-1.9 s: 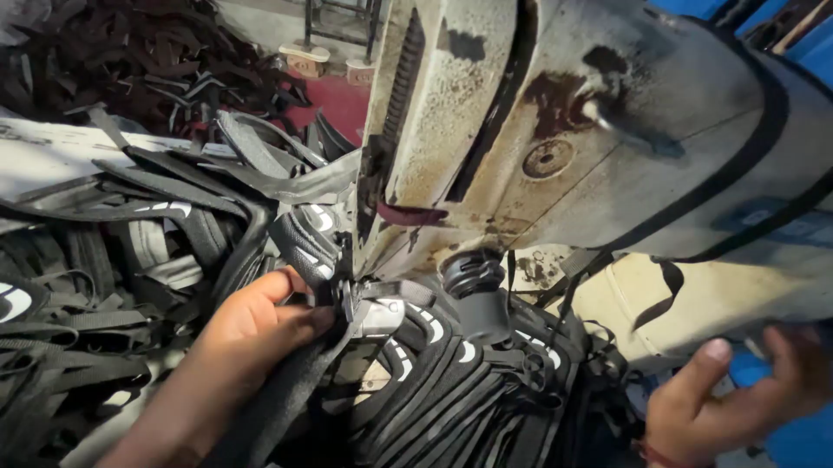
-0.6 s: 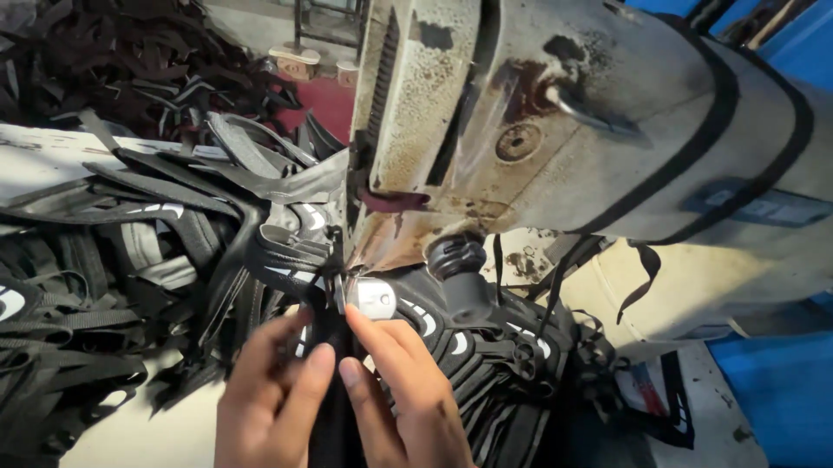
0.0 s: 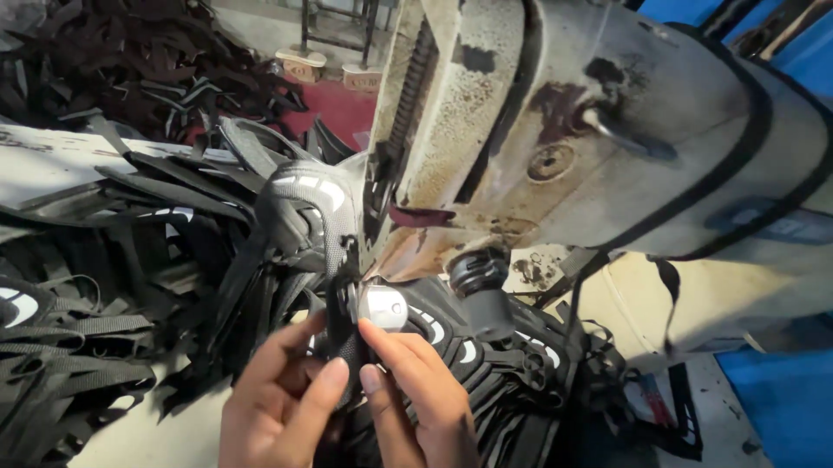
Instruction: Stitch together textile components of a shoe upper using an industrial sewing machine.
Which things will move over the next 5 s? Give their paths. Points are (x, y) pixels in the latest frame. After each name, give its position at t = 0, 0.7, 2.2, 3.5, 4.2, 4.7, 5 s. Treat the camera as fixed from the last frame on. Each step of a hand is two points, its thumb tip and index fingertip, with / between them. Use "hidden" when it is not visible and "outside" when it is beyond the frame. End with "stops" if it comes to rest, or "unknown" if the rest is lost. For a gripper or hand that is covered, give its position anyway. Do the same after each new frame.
black V-shaped strap with white marks: (316, 205) (330, 162) (330, 162) hidden hidden hidden hidden
black V-shaped strap with white marks: hidden hidden (360, 397) (350, 354) (338, 303) (326, 278) (325, 272)
left hand: (335, 383)/(325, 321) (418, 405)/(400, 386) (351, 361)/(340, 300) (333, 387)/(345, 312) (350, 336)/(349, 318) (332, 319)/(343, 299) (333, 316)/(347, 295)
right hand: (368, 383)/(360, 332) (403, 416)/(407, 371) (382, 369)/(369, 324) (380, 383)/(376, 323) (388, 362)/(387, 302) (681, 356)/(739, 327) (692, 344)/(731, 332)

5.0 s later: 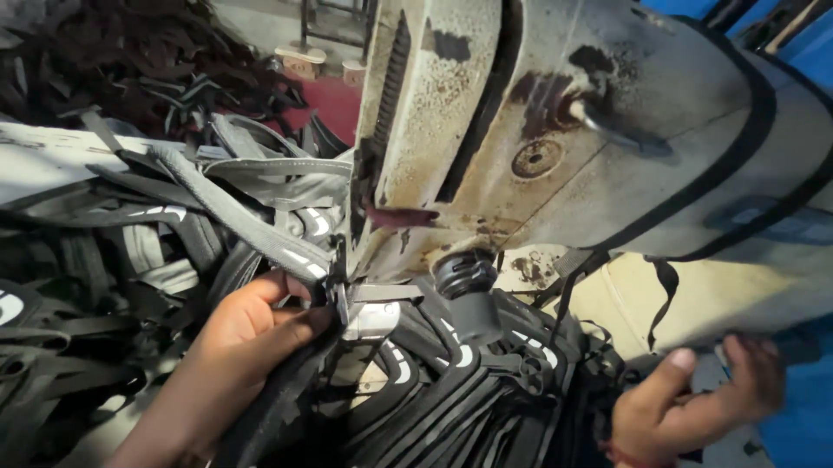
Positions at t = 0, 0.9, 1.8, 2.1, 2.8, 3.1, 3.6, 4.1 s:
black V-shaped strap with white marks: (316, 276) (304, 294) (277, 191) (270, 182) stops
black V-shaped strap with white marks: hidden hidden hidden hidden (459, 361) (421, 398) (342, 382) (335, 383)
left hand: (318, 321)/(334, 299) (328, 373)/(321, 332) (327, 329)/(328, 265) (360, 436)/(355, 435) (411, 440)/(409, 403) outside/(379, 463) (338, 388)/(330, 329) (322, 345)/(311, 282)
right hand: (685, 352)/(726, 339) (351, 386)/(347, 329) (356, 388)/(351, 328) unknown

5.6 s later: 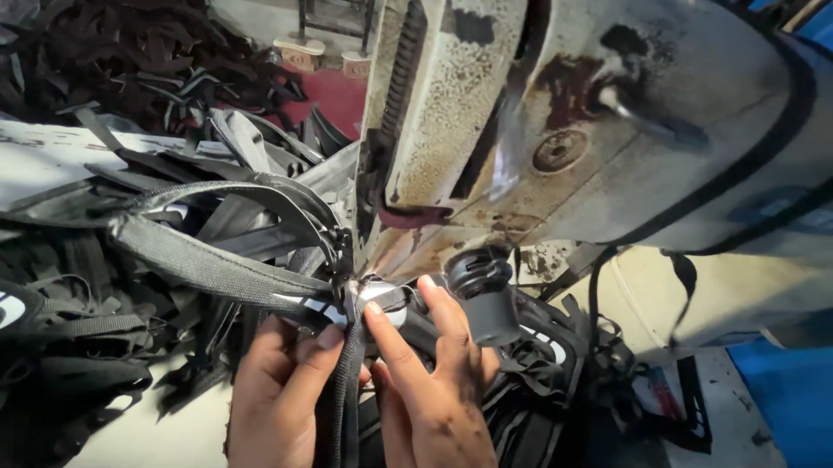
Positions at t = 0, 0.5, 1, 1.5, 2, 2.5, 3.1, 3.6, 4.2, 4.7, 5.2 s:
black V-shaped strap with white marks: (325, 309) (318, 301) (324, 286) (314, 294) (300, 293) (292, 229) (285, 213) stops
black V-shaped strap with white marks: hidden hidden hidden hidden hidden hidden hidden (422, 395) (340, 400) (342, 387) (342, 400)
left hand: (333, 347)/(332, 321) (326, 349)/(329, 310) (326, 339)/(347, 301) (324, 336)/(333, 296) (327, 389)/(316, 338) (336, 405)/(327, 387) (416, 456)/(416, 409) (388, 452)/(388, 400) (325, 409)/(315, 352) (325, 384)/(324, 320) (328, 356)/(325, 282)
right hand: (377, 375)/(371, 314) (531, 402)/(537, 396) (684, 364)/(734, 352) (547, 410)/(554, 376) (356, 396)/(348, 339) (366, 389)/(355, 337) (389, 428)/(387, 447) (440, 455)/(443, 412) (365, 420)/(361, 362) (363, 389)/(356, 335) (361, 380)/(352, 324)

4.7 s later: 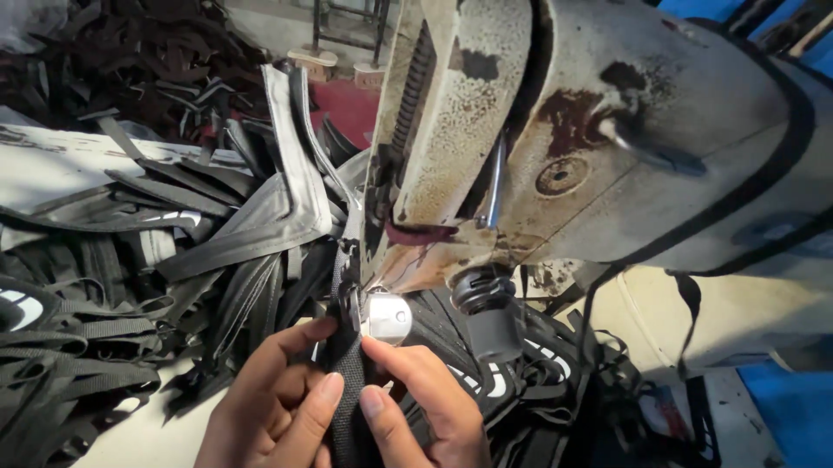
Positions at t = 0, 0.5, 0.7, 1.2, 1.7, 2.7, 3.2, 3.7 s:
black V-shaped strap with white marks: (349, 400) (350, 412) (347, 411) (334, 372) (329, 311) (321, 289) (322, 306) (312, 296)
left hand: (333, 397)/(331, 332) (335, 368)/(332, 294) (326, 369)/(322, 298) (316, 414)/(327, 331) (326, 343)/(348, 308) (326, 334)/(347, 317) (325, 350)/(336, 333) (330, 348)/(332, 312)
right hand: (370, 403)/(363, 349) (368, 395)/(359, 339) (362, 395)/(355, 339) (355, 411)/(349, 347) (388, 384)/(372, 329) (729, 381)/(756, 365) (727, 372)/(762, 357) (377, 462)/(385, 377)

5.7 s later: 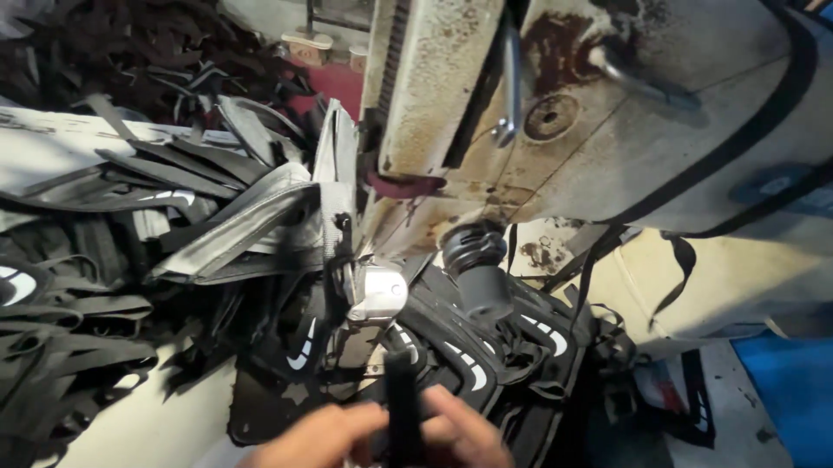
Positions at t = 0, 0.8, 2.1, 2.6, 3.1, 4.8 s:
black V-shaped strap with white marks: (404, 409) (350, 385) (337, 331) (324, 301) (326, 278) (317, 300)
left hand: (364, 462)/(382, 436) (336, 363)/(328, 300) (317, 327)/(328, 262) (322, 327)/(334, 307) (330, 312)/(332, 300) (323, 349)/(320, 333)
right hand: outside/(426, 396) (367, 378)/(361, 328) (370, 377)/(357, 315) (374, 365)/(365, 304) (386, 390)/(387, 337) (758, 369)/(784, 399)

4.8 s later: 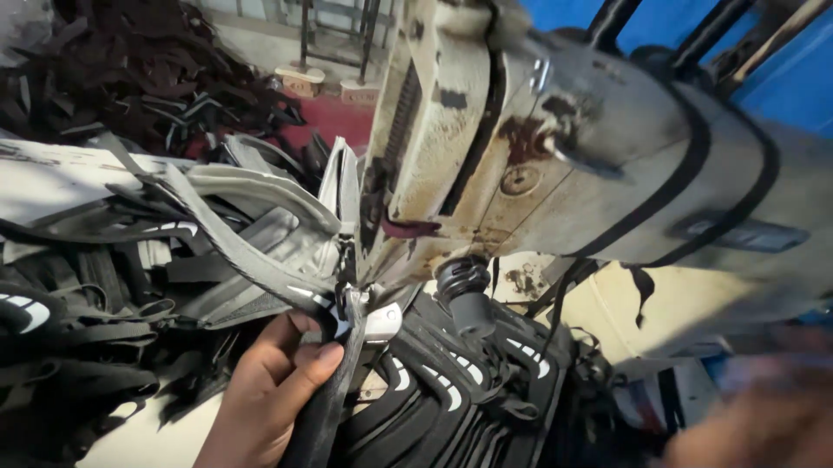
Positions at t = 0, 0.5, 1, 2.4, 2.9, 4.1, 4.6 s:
black V-shaped strap with white marks: (325, 312) hidden hidden (318, 395) (317, 410) (381, 430) (381, 430)
shiny metal bobbin cover plate: (383, 321) (383, 321) (388, 325) (401, 321) (411, 305) hidden hidden

